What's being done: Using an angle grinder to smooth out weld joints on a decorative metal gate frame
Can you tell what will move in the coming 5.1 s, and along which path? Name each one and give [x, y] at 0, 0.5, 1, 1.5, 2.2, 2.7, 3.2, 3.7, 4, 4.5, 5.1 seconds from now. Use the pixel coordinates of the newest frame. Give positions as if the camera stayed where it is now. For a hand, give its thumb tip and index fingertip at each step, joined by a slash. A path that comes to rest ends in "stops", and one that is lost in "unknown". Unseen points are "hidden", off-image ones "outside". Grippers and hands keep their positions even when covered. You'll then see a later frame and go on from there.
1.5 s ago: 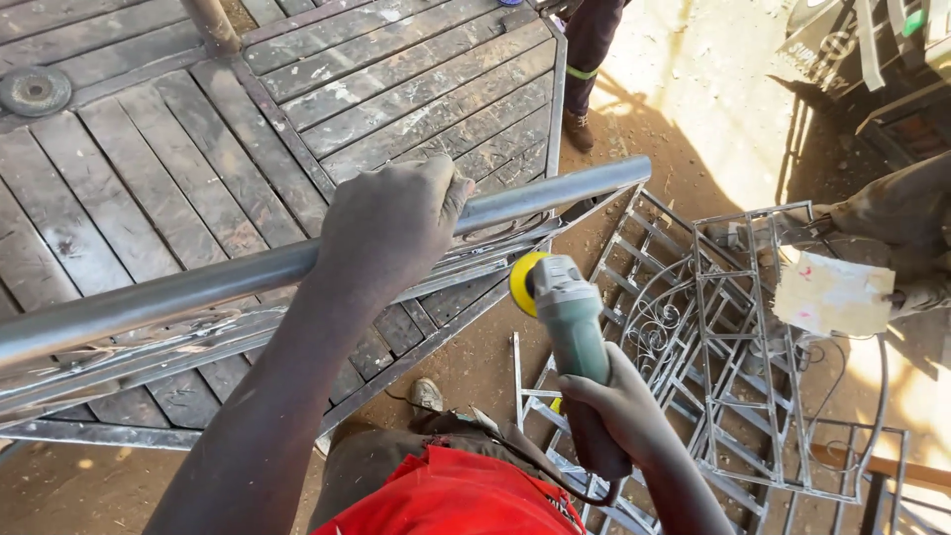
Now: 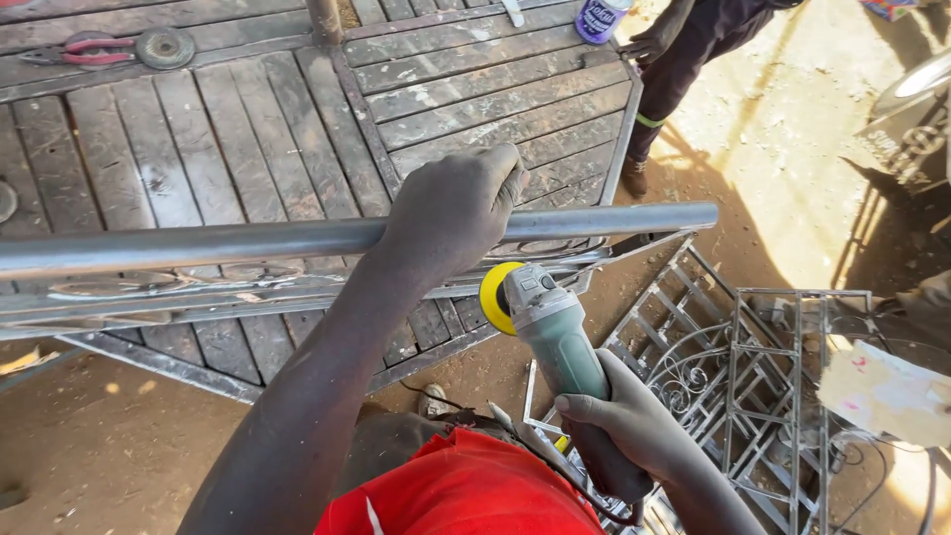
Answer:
green angle grinder with yellow disc: [565, 357] [503, 356] [363, 377] [367, 407] [270, 418] [283, 400] [302, 385] [404, 365] [417, 367] [447, 354] [463, 371]
decorative metal gate frame with round top rail: [327, 267] [288, 275] [99, 299] [70, 317] outside outside [20, 288] [112, 280] [157, 285] [173, 265] [200, 238]
left hand: [519, 178]/[502, 189] [263, 175]/[243, 196] [54, 196]/[20, 239] [40, 221]/[19, 263] outside outside outside outside outside outside outside
right hand: [558, 403]/[565, 378] [491, 399]/[509, 383] [343, 417]/[371, 399] [329, 441]/[370, 419] [239, 471]/[278, 444] [215, 422]/[280, 420] [274, 419]/[311, 397] [379, 392]/[407, 382] [393, 387]/[417, 379] [438, 354]/[431, 367] [468, 363]/[453, 364]

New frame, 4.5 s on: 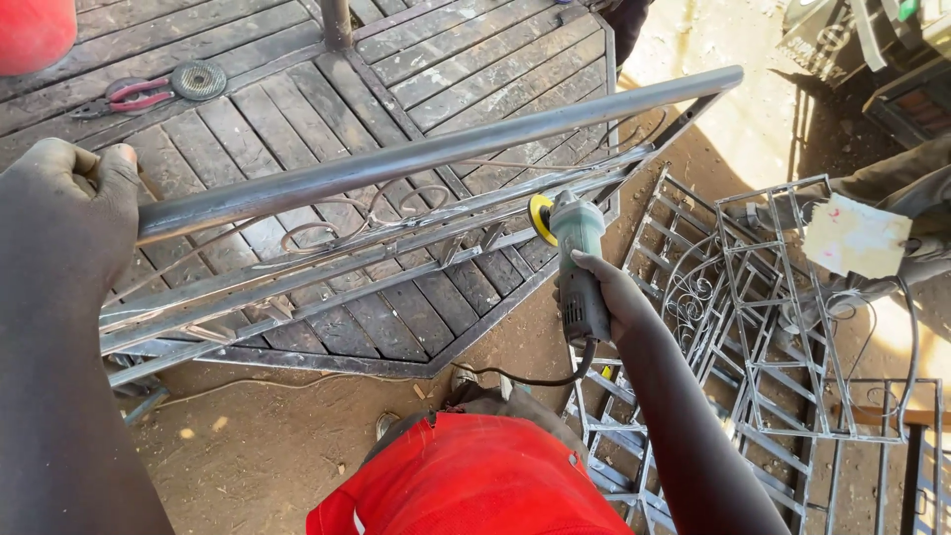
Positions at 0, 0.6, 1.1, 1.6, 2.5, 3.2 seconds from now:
green angle grinder with yellow disc: [578, 256] [583, 274] [576, 290] [597, 327] [457, 114] [439, 154]
decorative metal gate frame with round top rail: [357, 230] [357, 210] [357, 218] [294, 264] [198, 353] [264, 346]
left hand: [125, 146]/[111, 197] [112, 115]/[105, 159] [119, 125]/[104, 175] [165, 187]/[154, 235] [435, 328]/[386, 248] [439, 333]/[406, 276]
right hand: [575, 255]/[562, 274] [590, 263]/[567, 275] [582, 279]/[558, 289] [604, 336]/[570, 323] [456, 167]/[432, 152] [439, 192]/[429, 178]

